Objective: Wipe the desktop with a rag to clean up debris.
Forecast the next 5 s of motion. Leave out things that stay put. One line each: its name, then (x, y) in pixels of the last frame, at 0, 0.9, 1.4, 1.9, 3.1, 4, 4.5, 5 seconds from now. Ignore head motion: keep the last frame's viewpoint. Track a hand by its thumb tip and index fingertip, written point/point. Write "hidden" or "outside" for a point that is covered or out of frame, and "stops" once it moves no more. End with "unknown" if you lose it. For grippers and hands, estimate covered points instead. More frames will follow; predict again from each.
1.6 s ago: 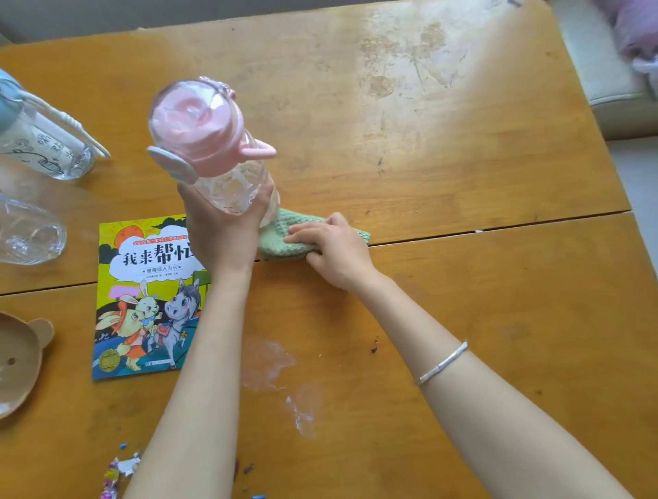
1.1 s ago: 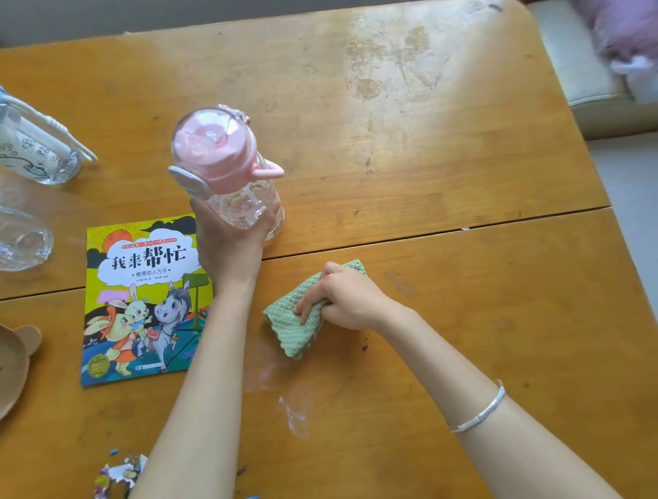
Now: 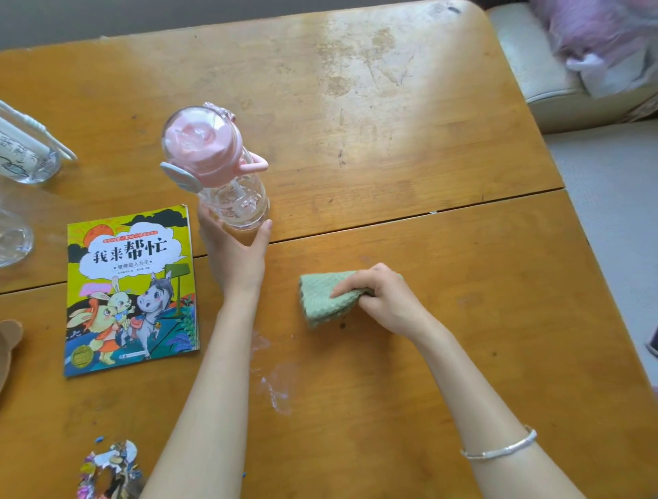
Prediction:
clear water bottle with pink lid: (220, 172) (235, 180) stops
green rag: (331, 294) (359, 280) (303, 357) (281, 359) (170, 432) (154, 439) (71, 460) (109, 470)
pile of small debris scraps: (120, 468) (120, 468) (120, 468) (120, 468) (120, 468) (120, 468) (101, 495) outside
pink candy wrapper: (85, 484) (85, 484) (85, 484) (85, 484) (85, 484) (85, 484) outside outside
left hand: (266, 217)/(205, 196) (266, 280)/(236, 256) (222, 366)/(215, 345) (145, 443)/(148, 420) (91, 464)/(102, 438) outside/(46, 495) outside outside
right hand: (368, 297)/(330, 291) (390, 303)/(363, 275) (311, 382)/(304, 345) (287, 388)/(283, 351) (189, 460)/(182, 423) (168, 461)/(163, 420) (82, 484)/(75, 448) outside/(118, 459)

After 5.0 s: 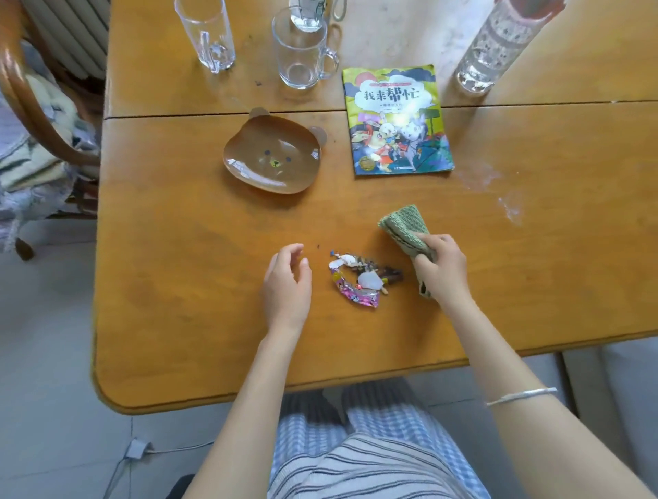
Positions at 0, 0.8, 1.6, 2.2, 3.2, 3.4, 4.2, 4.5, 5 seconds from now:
green rag: (409, 235) (344, 221) (312, 249) (339, 272) (238, 228) (240, 222) (302, 258) (296, 257) (313, 258)
pile of small debris scraps: (368, 273) (368, 273) (299, 285) (291, 289) (205, 295) (152, 307) stops
pink candy wrapper: (356, 293) (356, 293) (314, 319) (279, 316) (279, 316) (279, 316) (279, 316) (272, 326) (213, 272)
left hand: (300, 258)/(301, 244) (271, 267)/(269, 250) (264, 274)/(261, 257) (253, 260)/(258, 243) (185, 292)/(187, 274) (184, 292)/(188, 274) (252, 290)/(246, 286) (274, 285)/(271, 284) (199, 275)/(198, 274)
right hand: (421, 255)/(410, 232) (362, 238)/(346, 216) (321, 273)/(312, 244) (341, 292)/(341, 261) (254, 249)/(240, 225) (265, 237)/(250, 216) (307, 265)/(311, 256) (302, 266)/(303, 256) (312, 271)/(321, 243)

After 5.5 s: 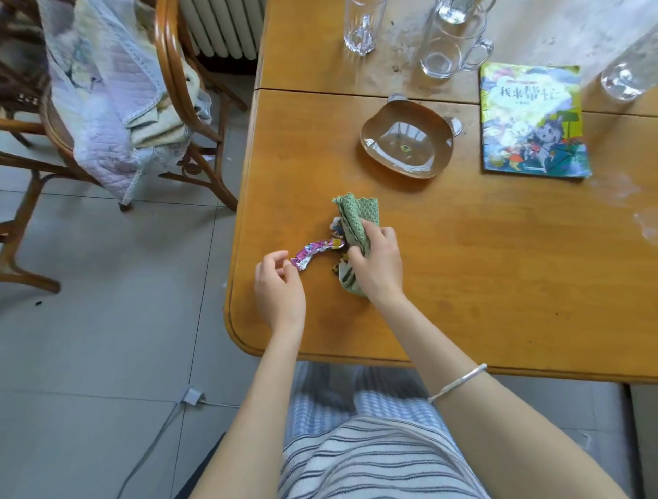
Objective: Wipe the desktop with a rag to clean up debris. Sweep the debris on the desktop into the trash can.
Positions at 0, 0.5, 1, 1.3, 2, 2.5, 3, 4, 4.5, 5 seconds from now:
green rag: (356, 231) (368, 207) (388, 219) (362, 241) (343, 225) (307, 205) (187, 241) (229, 278) (245, 276) (217, 267)
pile of small debris scraps: (339, 247) (339, 247) (339, 247) (333, 252) (305, 253) stops
pink candy wrapper: (315, 250) (313, 249) (314, 257) (311, 254) (286, 257) (277, 258) stops
trash can with plastic liner: hidden hidden hidden (234, 293) (234, 293) (234, 293) (234, 293) (234, 293) (247, 293) (210, 276)
left hand: (281, 259)/(284, 250) (282, 256)/(286, 248) (284, 256)/(292, 246) (278, 248)/(290, 240) (254, 257)/(268, 248) (228, 262)/(239, 251) (163, 274)/(169, 268) (209, 290)/(212, 289) (230, 298)/(226, 299) (202, 287)/(201, 287)
right hand: (357, 243)/(363, 213) (376, 220)/(371, 197) (397, 229)/(395, 205) (362, 253)/(369, 230) (345, 236)/(348, 214) (315, 213)/(311, 190) (195, 256)/(193, 228) (230, 278)/(232, 276) (246, 274)/(246, 270) (219, 266)/(218, 261)

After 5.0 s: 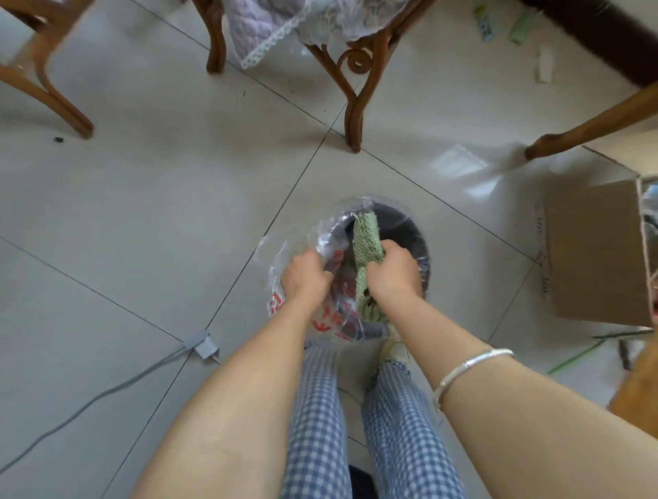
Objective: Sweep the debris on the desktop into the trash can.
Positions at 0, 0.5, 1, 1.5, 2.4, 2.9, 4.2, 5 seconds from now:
green rag: (368, 257) (442, 235) hidden outside outside outside outside (423, 238)
pile of small debris scraps: outside outside outside outside (486, 318) (320, 241) stops
pink candy wrapper: outside outside outside outside (565, 332) hidden (327, 234) (327, 234)
trash can with plastic liner: (355, 270) (371, 335) (517, 402) (571, 437) (611, 452) (611, 441) (550, 379) (366, 253)
left hand: (322, 269)/(316, 266) (305, 295)/(291, 291) (355, 312)/(338, 325) (457, 347)/(425, 336) (499, 372)/(491, 385) (443, 364)/(431, 364) (426, 338)/(419, 351) (285, 279)/(277, 288)
right hand: (378, 261)/(370, 247) (476, 270)/(446, 221) unknown

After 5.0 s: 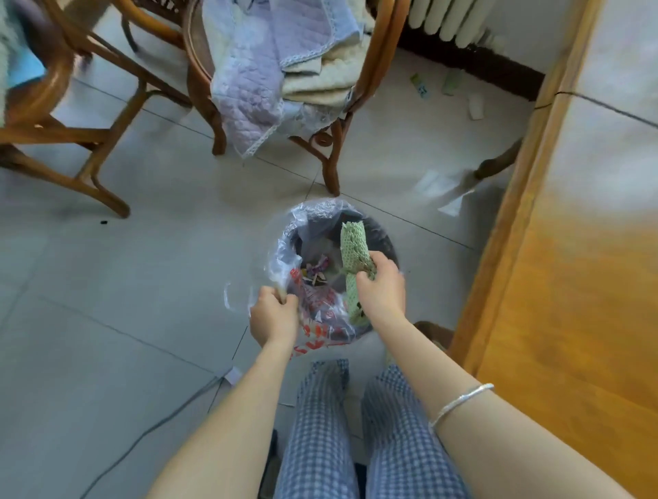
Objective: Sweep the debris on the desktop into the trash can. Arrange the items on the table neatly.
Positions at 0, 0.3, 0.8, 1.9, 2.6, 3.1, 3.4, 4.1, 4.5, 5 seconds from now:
green rag: (356, 259) (329, 262) (325, 266) (306, 270) (327, 258) (474, 263) (631, 293) outside outside outside
trash can with plastic liner: (329, 273) (315, 268) (319, 260) (322, 270) stops
left hand: (285, 296)/(281, 302) (282, 293)/(280, 296) (298, 286)/(297, 287) (275, 281)/(276, 280) (286, 251)/(302, 239) (428, 299)/(453, 270) (561, 322)/(618, 307) outside outside outside
right hand: (364, 268)/(357, 251) (339, 273)/(335, 259) (336, 273)/(331, 265) (326, 271)/(318, 263) (364, 264)/(352, 246) (533, 294)/(520, 269) outside outside outside outside

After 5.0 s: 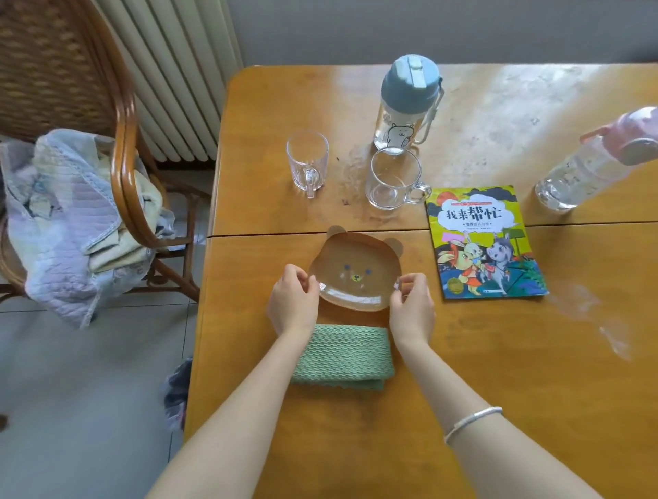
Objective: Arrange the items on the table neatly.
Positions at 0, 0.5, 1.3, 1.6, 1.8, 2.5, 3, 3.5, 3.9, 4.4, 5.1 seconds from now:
green rag: (343, 355) (343, 355) (343, 355) (343, 355) (343, 355) (343, 355) (343, 355) (343, 355) (343, 355) (340, 357) (339, 330)
brown bear-shaped plate: (356, 271) (327, 274) (332, 274) (332, 274) (332, 274) (332, 274) (325, 274) (332, 243) (332, 231) stops
wide clear glass mug: (394, 179) (394, 179) (384, 178) (379, 173) (363, 167) (351, 161) stops
left hand: (307, 272)/(302, 275) (283, 261)/(279, 256) (317, 208)/(310, 205) (314, 190)/(306, 185) (310, 187)/(311, 187) (291, 224)/(287, 214) (281, 266)/(278, 267) (287, 254)/(285, 243) (283, 246)/(283, 241) (283, 309)/(283, 314) (296, 332)/(283, 319)
right hand: (400, 288)/(401, 281) (378, 256)/(376, 262) (399, 191)/(397, 204) (371, 189)/(370, 204) (359, 183)/(358, 197) (359, 206)/(362, 208) (367, 252)/(365, 255) (377, 243)/(376, 244) (375, 232)/(381, 234) (385, 304)/(385, 311) (383, 330)/(384, 317)

